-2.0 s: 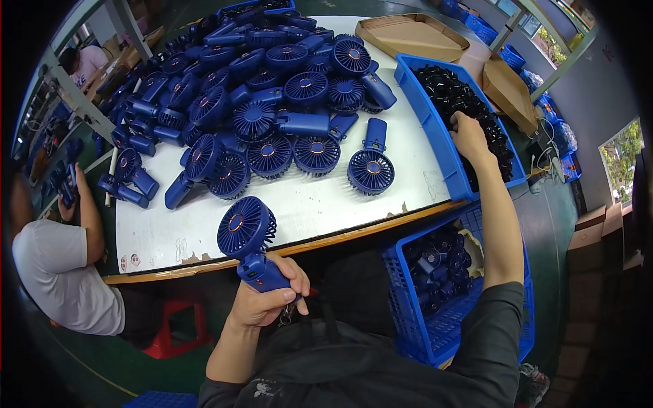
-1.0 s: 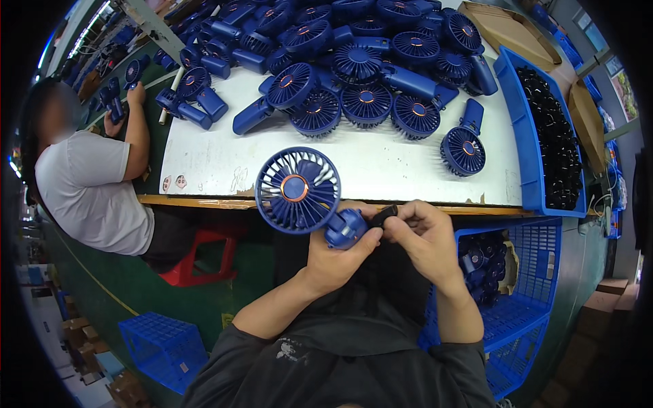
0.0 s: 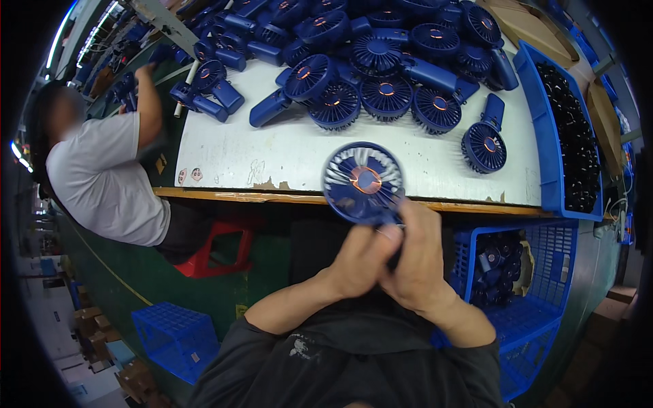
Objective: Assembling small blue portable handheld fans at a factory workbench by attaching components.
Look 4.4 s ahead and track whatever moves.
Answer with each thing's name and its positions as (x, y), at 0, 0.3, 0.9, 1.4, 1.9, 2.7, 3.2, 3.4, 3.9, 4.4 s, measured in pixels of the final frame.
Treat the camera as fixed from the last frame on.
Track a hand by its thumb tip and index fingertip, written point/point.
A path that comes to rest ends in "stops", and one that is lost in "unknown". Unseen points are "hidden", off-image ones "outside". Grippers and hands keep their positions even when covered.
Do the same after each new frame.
blue handheld fan: (371, 199) (395, 213) (499, 238) (499, 269) hidden hidden hidden hidden hidden hidden
blue handheld fan: (296, 88) (296, 88) (296, 88) (293, 83) (384, 222) (370, 187) (362, 188) (340, 192) (381, 201) (436, 220)
small black plastic clip: hidden hidden hidden hidden hidden hidden (423, 219) (408, 206) (377, 213) hidden
left hand: (392, 230)/(404, 210) (415, 248)/(405, 222) (349, 172)/(345, 148) (288, 106)/(276, 69) (378, 194)/(382, 179) (380, 256)/(382, 233) (413, 229)/(414, 201) (398, 226)/(394, 205) (372, 223)/(408, 227) (442, 269)/(432, 179)
right hand: (376, 244)/(399, 201) (394, 246)/(402, 207) (456, 257)/(465, 220) (491, 279)/(501, 277) (366, 261)/(381, 243) (569, 125)/(569, 119) (435, 222)/(429, 211) (411, 222)/(416, 207) (396, 227)/(389, 196) (403, 260)/(407, 228)

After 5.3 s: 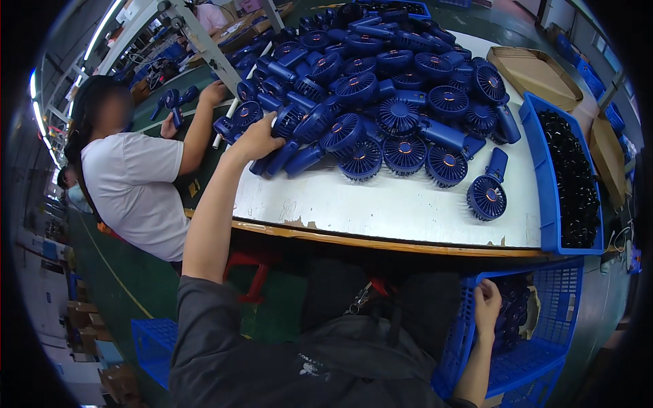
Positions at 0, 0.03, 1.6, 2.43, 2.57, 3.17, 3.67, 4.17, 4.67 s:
blue handheld fan: (281, 133) (280, 131) (384, 230) (375, 220) (384, 231) (382, 239) (515, 297) hidden hidden
blue handheld fan: (330, 143) (330, 143) (330, 143) (330, 143) (330, 143) (330, 143) (330, 143) (362, 225) (408, 245)
small black plastic clip: hidden hidden (568, 167) (419, 258) (418, 254) hidden hidden hidden hidden
left hand: (280, 140)/(272, 111) (280, 141)/(273, 112) (384, 287)/(398, 260) (408, 255)/(410, 238) (408, 269)/(412, 254) (384, 251)/(405, 242) (319, 163)/(304, 127) (383, 258)/(371, 223) (397, 273)/(436, 253)
right hand: (479, 292)/(484, 283) (473, 286)/(477, 277) (563, 169)/(568, 160) (421, 266)/(421, 243) (421, 266)/(419, 244) (383, 281)/(392, 241) (504, 300)/(514, 296) (474, 288)/(479, 277) (404, 289)/(417, 274)

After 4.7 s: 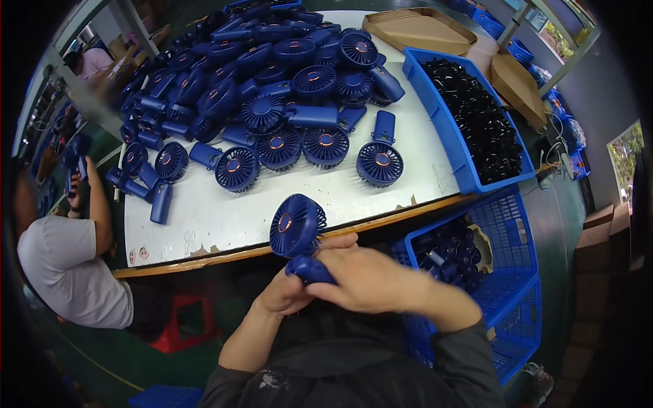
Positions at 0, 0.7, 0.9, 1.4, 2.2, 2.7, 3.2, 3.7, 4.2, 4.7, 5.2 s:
blue handheld fan: (302, 242) (257, 236) (254, 239) (260, 238) (265, 228) (276, 253) (347, 244) (455, 257) hidden hidden hidden
blue handheld fan: (167, 177) (167, 177) (167, 177) (167, 177) (167, 177) (167, 177) (167, 177) (167, 174) (253, 255) (295, 244) (256, 242)
small black plastic clip: hidden hidden hidden (464, 118) (332, 250) (276, 252) hidden hidden hidden hidden hidden
left hand: (295, 276)/(338, 239) (293, 275)/(290, 260) (292, 271)/(288, 257) (301, 267)/(298, 253) (316, 252)/(311, 229) (295, 277)/(317, 266) (342, 272)/(309, 214) (178, 195)/(154, 174) (275, 268)/(256, 239) (293, 278)/(324, 241) (297, 289)/(294, 271)
right hand: (319, 285)/(328, 265) (462, 125)/(456, 119) (462, 121)/(461, 110) (459, 122)/(462, 117) (334, 255)/(322, 235) (294, 262)/(280, 240) (323, 281)/(328, 244) (453, 265)/(462, 261) (338, 292)/(335, 261) (325, 279)/(334, 260) (476, 120)/(475, 117)

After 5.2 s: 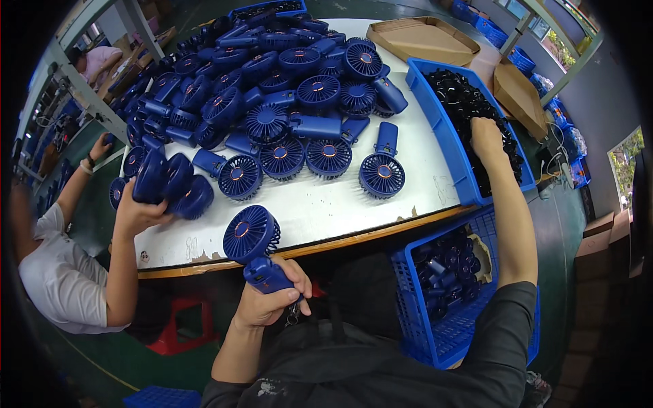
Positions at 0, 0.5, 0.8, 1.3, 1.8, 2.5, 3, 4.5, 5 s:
blue handheld fan: (257, 250) (270, 242) (259, 247) (272, 255) (423, 252) (440, 261) hidden hidden hidden
blue handheld fan: hidden (120, 206) (120, 206) (120, 206) (120, 206) (107, 211) (257, 282) (253, 244) (253, 242)
small black plastic clip: hidden (326, 261) (307, 267) (278, 269) hidden hidden hidden hidden hidden
small black plastic clip: hidden hidden hidden hidden hidden hidden hidden (462, 119) (403, 156)
left hand: (297, 297)/(294, 279) (319, 272)/(317, 246) (309, 276)/(304, 255) (263, 257)/(303, 251) (223, 218)/(179, 182) (99, 210)/(96, 208) (256, 263)/(251, 240) (299, 278)/(296, 263) (307, 270)/(305, 246)
right hand: (477, 131)/(476, 128) (342, 268)/(336, 261) (321, 282)/(315, 265) (297, 285)/(273, 253) (391, 280)/(395, 256) (435, 267)/(440, 258) (287, 319)/(290, 292) (464, 117)/(464, 117) (415, 161)/(411, 158)

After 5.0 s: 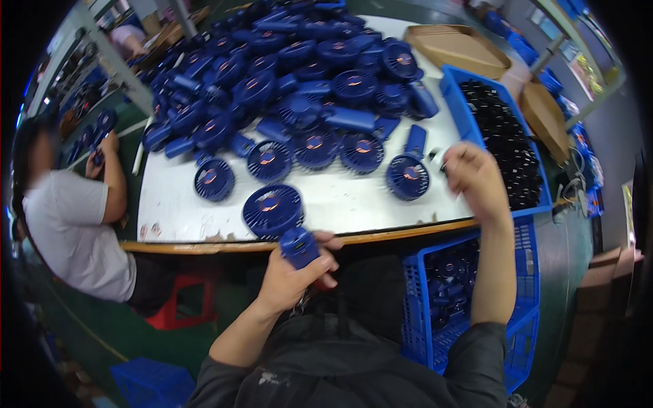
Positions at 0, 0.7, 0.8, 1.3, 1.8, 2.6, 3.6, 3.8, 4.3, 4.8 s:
blue handheld fan: (283, 225) (288, 246) (288, 244) (368, 252) (457, 273) hidden hidden hidden hidden hidden
blue handheld fan: (160, 135) (160, 135) (160, 135) (160, 135) (189, 114) (311, 244) (286, 230) (292, 229) (302, 219) (267, 232)
small black plastic clip: (438, 160) (291, 249) (293, 251) hidden hidden hidden hidden hidden hidden hidden
small black plastic clip: hidden hidden hidden hidden hidden hidden hidden (501, 129) (415, 177) (324, 252)
left hand: (328, 260)/(329, 237) (299, 270)/(331, 265) (285, 254)/(329, 254) (353, 260)/(298, 175) (195, 122)/(171, 103) (266, 238)/(285, 197) (323, 280)/(325, 268) (327, 276)/(330, 262) (352, 255)/(345, 237) (320, 254)/(316, 237)
right hand: (449, 167)/(445, 163) (316, 255)/(296, 233) (315, 259)/(295, 235) (351, 288)/(354, 256) (452, 280)/(465, 275) (330, 279)/(338, 248) (506, 126)/(502, 123) (506, 132)/(502, 128) (428, 172)/(417, 160) (334, 265)/(331, 248)

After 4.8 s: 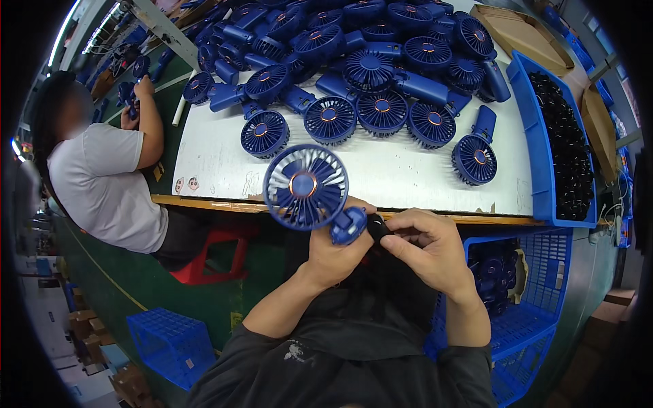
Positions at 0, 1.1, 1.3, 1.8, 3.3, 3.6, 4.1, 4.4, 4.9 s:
blue handheld fan: (318, 199) (503, 254) (499, 267) hidden hidden hidden hidden hidden hidden
blue handheld fan: (254, 88) (254, 88) (260, 88) (366, 227) (327, 191) (356, 191) (353, 198) (480, 237) (501, 273)
small black plastic clip: hidden hidden hidden hidden (397, 223) (378, 212) hidden hidden hidden
left hand: (372, 229)/(371, 210) (269, 113)/(235, 82) (256, 107)/(246, 74) (365, 229)/(331, 166) (388, 225)/(378, 204) (390, 249)/(393, 230) (348, 203)/(382, 201) (380, 192)/(326, 110) (275, 159)/(224, 129)
right hand: (388, 244)/(387, 225) (479, 264)/(489, 251) (490, 276)/(503, 274) (380, 275)/(390, 241) (397, 227)/(398, 207) (387, 228)/(388, 208) (366, 247)/(366, 198) (442, 265)/(451, 232) (497, 284)/(506, 283)

